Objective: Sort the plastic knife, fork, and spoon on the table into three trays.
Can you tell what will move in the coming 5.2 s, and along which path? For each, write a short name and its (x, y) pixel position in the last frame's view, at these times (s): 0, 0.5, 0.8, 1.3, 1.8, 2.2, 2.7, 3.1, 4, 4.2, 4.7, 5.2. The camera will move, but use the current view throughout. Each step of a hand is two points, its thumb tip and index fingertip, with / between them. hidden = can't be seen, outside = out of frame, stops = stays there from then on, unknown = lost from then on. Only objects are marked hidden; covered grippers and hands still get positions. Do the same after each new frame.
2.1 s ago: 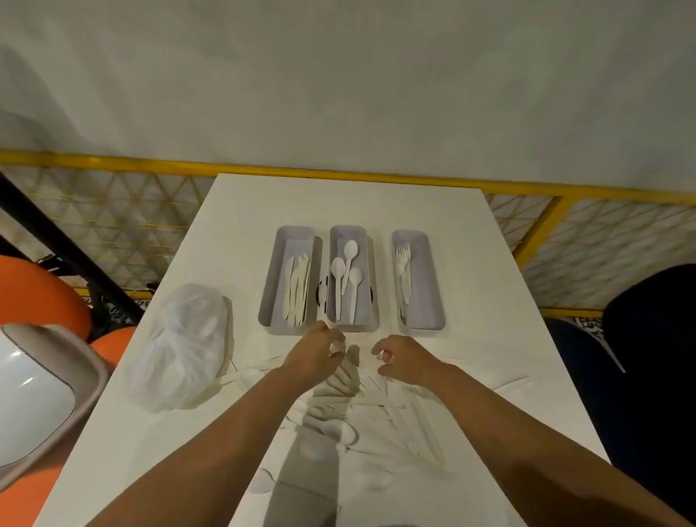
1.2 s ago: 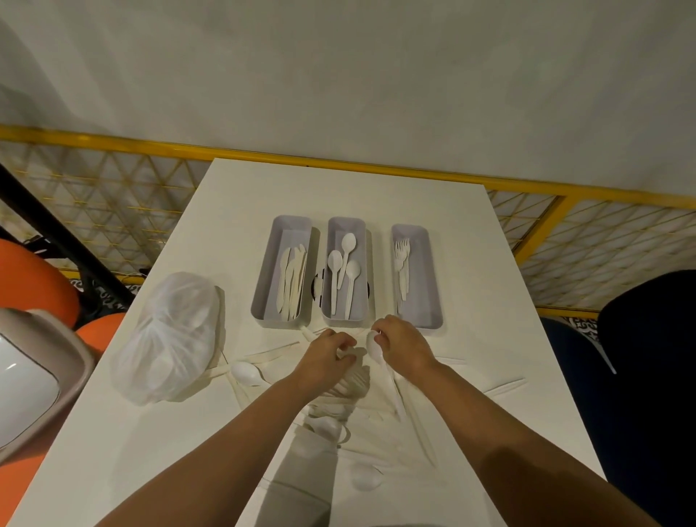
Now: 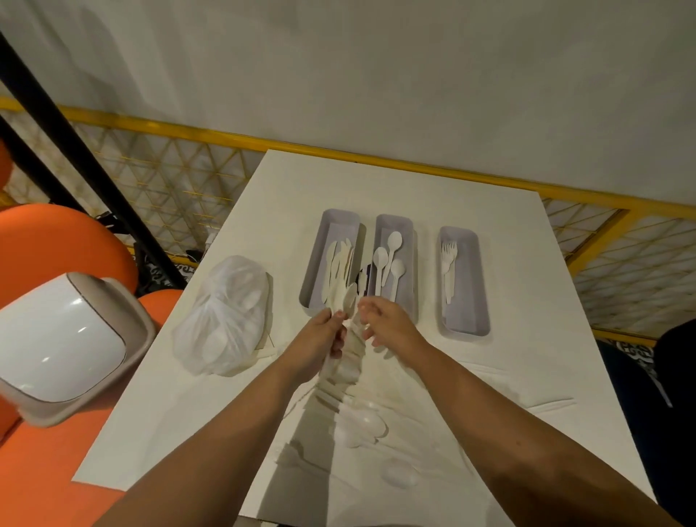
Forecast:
white plastic spoon: (340, 324) (278, 321) (273, 319) (302, 308) (340, 280) (368, 256) (390, 270) (387, 269) (385, 265) (385, 265) (385, 265) hidden
white plastic spoon: (315, 373) (310, 371) (316, 363) (316, 295) (340, 277) (367, 253) (390, 268) (387, 268) (385, 265) (385, 265) (385, 265) hidden
cream plastic knife: hidden hidden hidden hidden hidden hidden hidden hidden (369, 352) (369, 352) (367, 354) (348, 321)
left hand: (343, 312)/(350, 323) (292, 310)/(289, 320) (281, 310)/(290, 316) (308, 293)/(325, 304) (339, 269)/(361, 275) (361, 251)/(376, 257) (366, 286)/(375, 267) (366, 286)/(375, 267) (322, 341)/(324, 346) (325, 340)/(328, 346) (327, 336)/(329, 342) (347, 293)/(350, 311)
right hand: (360, 305)/(354, 303) (302, 360)/(301, 353) (302, 361)/(310, 363) (319, 289)/(317, 289) (342, 279)/(337, 278) (370, 260)/(365, 249) (391, 254)/(392, 250) (384, 260)/(391, 255) (368, 364)/(368, 342) (369, 357)/(367, 344) (363, 349)/(365, 343) (349, 310)/(345, 307)

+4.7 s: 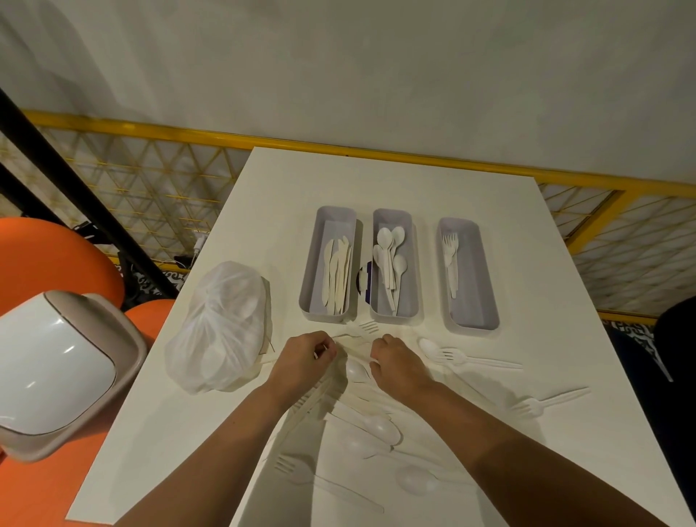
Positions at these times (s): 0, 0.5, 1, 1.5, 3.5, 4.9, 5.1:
cream plastic knife: (375, 356) (355, 325) (343, 297) (352, 299) (340, 276) (340, 301) (340, 301)
cream plastic knife: hidden hidden (417, 416) (390, 350) (340, 276) (340, 301) (340, 301)
left hand: (333, 341)/(335, 347) (352, 295)/(356, 314) (342, 273)/(355, 286) (355, 269)/(368, 282) (336, 261)/(332, 257) (404, 357)/(412, 346) (404, 343)/(402, 352)
right hand: (371, 352)/(372, 345) (355, 313)/(351, 310) (385, 407)/(389, 393) (391, 361)/(387, 355) (344, 280)/(349, 251) (407, 352)/(404, 364) (410, 344)/(404, 326)

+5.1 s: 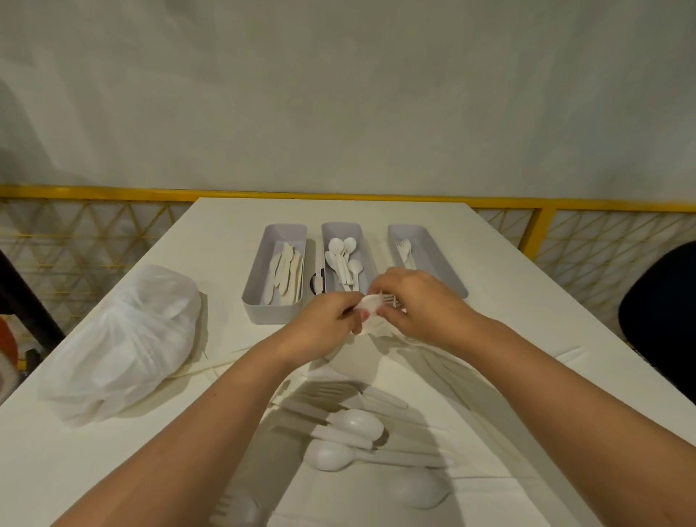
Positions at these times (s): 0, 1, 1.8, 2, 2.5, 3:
white plastic fork: (353, 313) (329, 301) (366, 320) (379, 320) (367, 316) (377, 320)
white plastic fork: (383, 406) (376, 397) (374, 317) (383, 320) (376, 316) (386, 320)
left hand: (367, 308)/(367, 322) (345, 286)/(358, 293) (365, 280)/(387, 281) (369, 269)/(400, 285) (364, 277)/(380, 285) (372, 281)/(392, 289)
right hand: (374, 304)/(364, 290) (369, 395)/(370, 393) (369, 285)/(358, 285) (378, 287)/(374, 286) (439, 307)/(426, 307) (451, 340)/(450, 342)

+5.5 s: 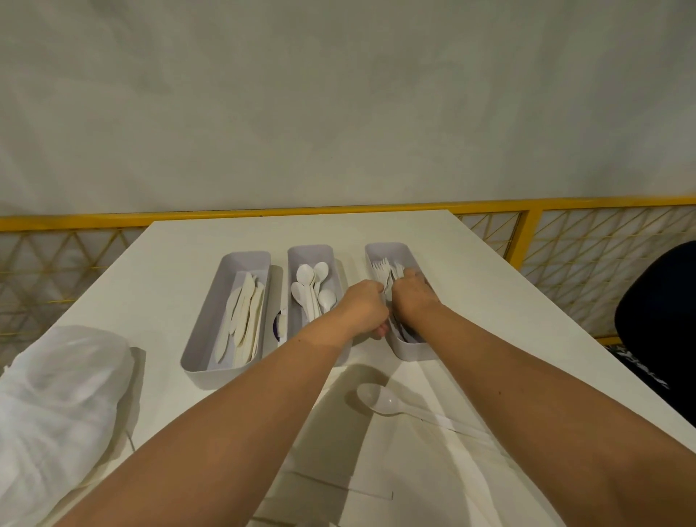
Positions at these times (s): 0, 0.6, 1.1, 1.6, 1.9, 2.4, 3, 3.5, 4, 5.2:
white plastic fork: (391, 296) (408, 302) (408, 302) (408, 302) (408, 302) (408, 302) hidden hidden hidden hidden
cream plastic knife: (486, 505) (486, 505) (486, 505) (445, 447) (414, 429) (373, 411) (349, 414) (356, 424) (340, 433) (313, 424)
cream plastic knife: hidden hidden hidden hidden hidden (525, 480) (457, 441) (381, 428) (361, 428) (321, 408)
cream plastic knife: hidden hidden hidden hidden hidden hidden hidden hidden outside (419, 449)
left hand: (380, 311)/(380, 285) (385, 308)/(385, 279) (390, 354)/(392, 322) (377, 364)/(377, 344) (400, 377)/(411, 397) (365, 360)/(381, 381) (351, 356)/(365, 364) (365, 353)/(396, 377) (339, 350)/(355, 369) (310, 342)/(329, 353)

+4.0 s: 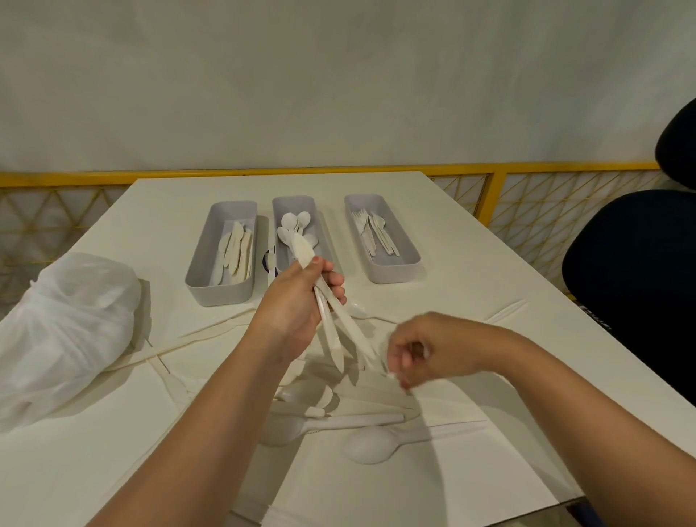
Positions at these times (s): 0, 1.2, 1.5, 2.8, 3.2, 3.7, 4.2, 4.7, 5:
cream plastic knife: (323, 306) (303, 297) (310, 306) (276, 272) (258, 229) (220, 247) (210, 247) (220, 245) (220, 245)
cream plastic knife: (339, 310) (307, 297) (312, 306) (277, 272) (260, 230) (222, 247) (213, 248) (223, 248) (223, 248)
cream plastic knife: (375, 393) (384, 330) (364, 258) (278, 272) (260, 230) (223, 247) (213, 248) (223, 248) (223, 248)
left hand: (321, 257)/(334, 267) (297, 252)/(313, 257) (302, 260)/(318, 268) (272, 225)/(286, 233) (194, 238)/(201, 233) (190, 273)/(203, 269) (190, 272)/(205, 261) (204, 242)/(198, 230) (233, 261)/(239, 267)
right hand: (397, 382)/(390, 374) (378, 332)/(360, 315) (359, 263)/(359, 256) (277, 284)/(261, 268) (258, 242)/(250, 243) (224, 249)/(219, 251) (222, 244)/(218, 244) (236, 234)/(240, 242) (267, 254)/(274, 264)

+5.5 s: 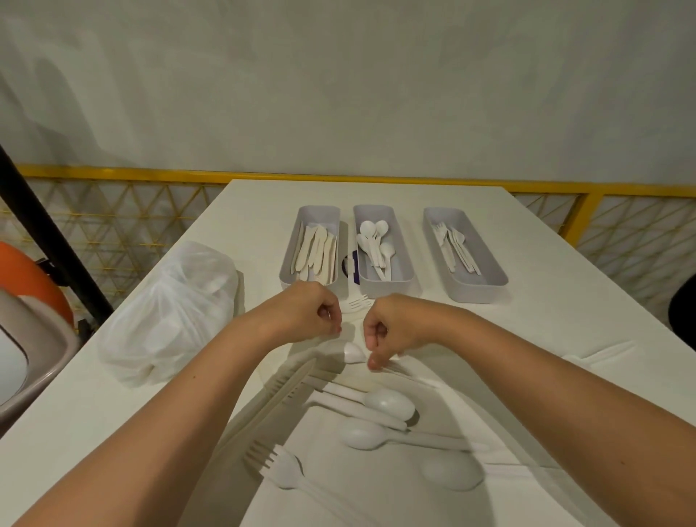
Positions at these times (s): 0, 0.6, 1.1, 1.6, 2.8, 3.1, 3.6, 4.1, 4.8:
white plastic spoon: (383, 367) (391, 339) (372, 303) (333, 288) (347, 317) (329, 309) (329, 311) (327, 308) (332, 303)
white plastic spoon: (361, 396) (361, 396) (361, 396) (361, 396) (345, 315) (329, 311) (329, 312) (327, 309) (329, 304)
white plastic spoon: (402, 438) (402, 438) (402, 438) (402, 438) (402, 438) (402, 438) (398, 410) (377, 311) (331, 304)
left hand: (340, 323)/(342, 323) (356, 314)/(359, 313) (364, 272)/(376, 278) (319, 253)/(334, 257) (351, 267)/(371, 273) (327, 263)/(344, 272) (325, 264)/(342, 274) (309, 258)/(339, 269) (320, 266)/(330, 264)
right hand: (366, 368)/(373, 354) (384, 328)/(389, 333) (369, 297)/(370, 308) (400, 409)/(380, 378) (357, 255)/(357, 243) (362, 399)/(376, 391) (389, 408)/(388, 406) (370, 302)/(370, 314) (325, 282)/(324, 284)

